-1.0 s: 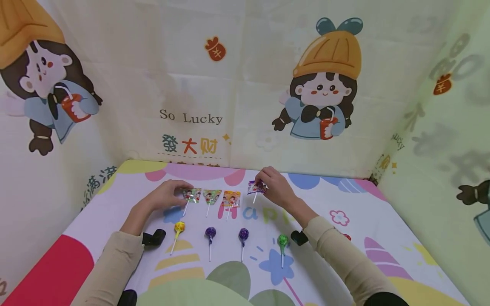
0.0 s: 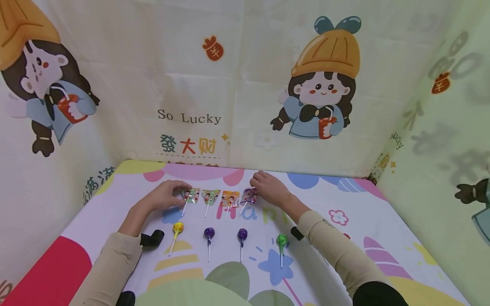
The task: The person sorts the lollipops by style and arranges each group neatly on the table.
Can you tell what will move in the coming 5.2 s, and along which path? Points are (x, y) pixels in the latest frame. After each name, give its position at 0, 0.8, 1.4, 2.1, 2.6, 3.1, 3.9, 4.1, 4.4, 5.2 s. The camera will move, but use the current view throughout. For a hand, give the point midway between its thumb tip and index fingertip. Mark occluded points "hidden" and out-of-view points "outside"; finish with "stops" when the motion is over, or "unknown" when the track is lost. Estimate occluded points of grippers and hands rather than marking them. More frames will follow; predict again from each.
flat lollipop in purple wrapper: hidden hidden hidden (328, 247) (328, 247) (328, 247) (330, 241) (330, 241) (330, 240) (328, 233)
right hand: (254, 188) (257, 191) (268, 202) (288, 214) (308, 222) (326, 230) (328, 244) (327, 244) (326, 244) (321, 241)

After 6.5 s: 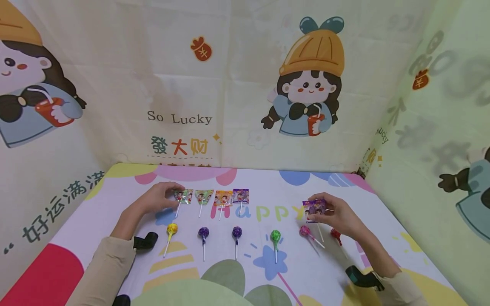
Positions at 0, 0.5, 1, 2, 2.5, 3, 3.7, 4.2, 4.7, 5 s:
flat lollipop in purple wrapper: (315, 209) (306, 203) (295, 197) (273, 194) (266, 195) (262, 198) stops
right hand: (310, 212) (303, 207) (292, 200) (270, 194) (262, 195) (259, 197) (257, 197) (255, 197) (251, 206) (249, 214)

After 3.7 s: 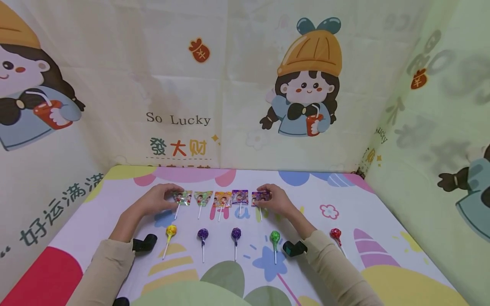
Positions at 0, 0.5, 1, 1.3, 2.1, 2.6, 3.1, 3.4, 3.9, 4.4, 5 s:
left hand: (178, 200) (179, 201) (181, 202) (178, 200) (180, 217) (176, 226) (176, 232) (175, 233) (175, 235) (174, 236) (170, 227)
right hand: (256, 198) (254, 197) (250, 207) (247, 215) (235, 232) (214, 234) (202, 233) (198, 235) stops

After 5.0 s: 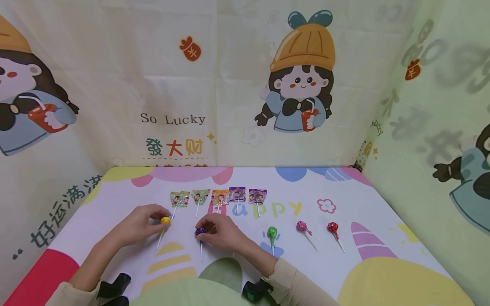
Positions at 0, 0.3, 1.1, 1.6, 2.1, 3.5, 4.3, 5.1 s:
round purple lollipop: (200, 232) (200, 232) (193, 227) (183, 222) (179, 222) stops
right hand: (195, 236) (194, 236) (187, 231) (177, 224) (173, 225) (188, 226) (214, 225) (229, 228)

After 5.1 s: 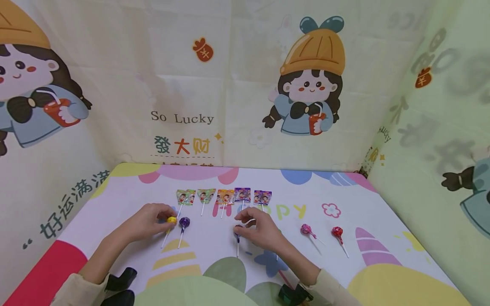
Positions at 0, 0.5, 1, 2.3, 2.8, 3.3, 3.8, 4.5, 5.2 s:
round purple lollipop: (238, 230) (238, 229) (238, 229) (233, 224) (223, 222) (213, 222) (205, 221) (200, 222) (197, 223)
right hand: (234, 227) (234, 232) (233, 233) (227, 228) (217, 224) (207, 224) (199, 223) (194, 224) (191, 224)

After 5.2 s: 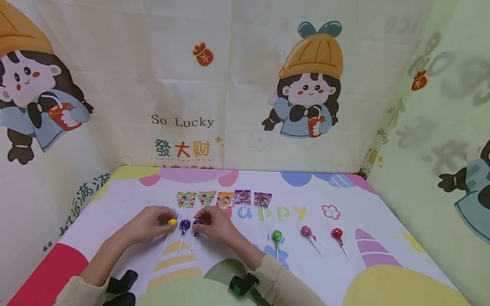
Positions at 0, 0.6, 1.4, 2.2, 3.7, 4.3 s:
right hand: (192, 226) (199, 228) (214, 236) (228, 239) (265, 230) (271, 236)

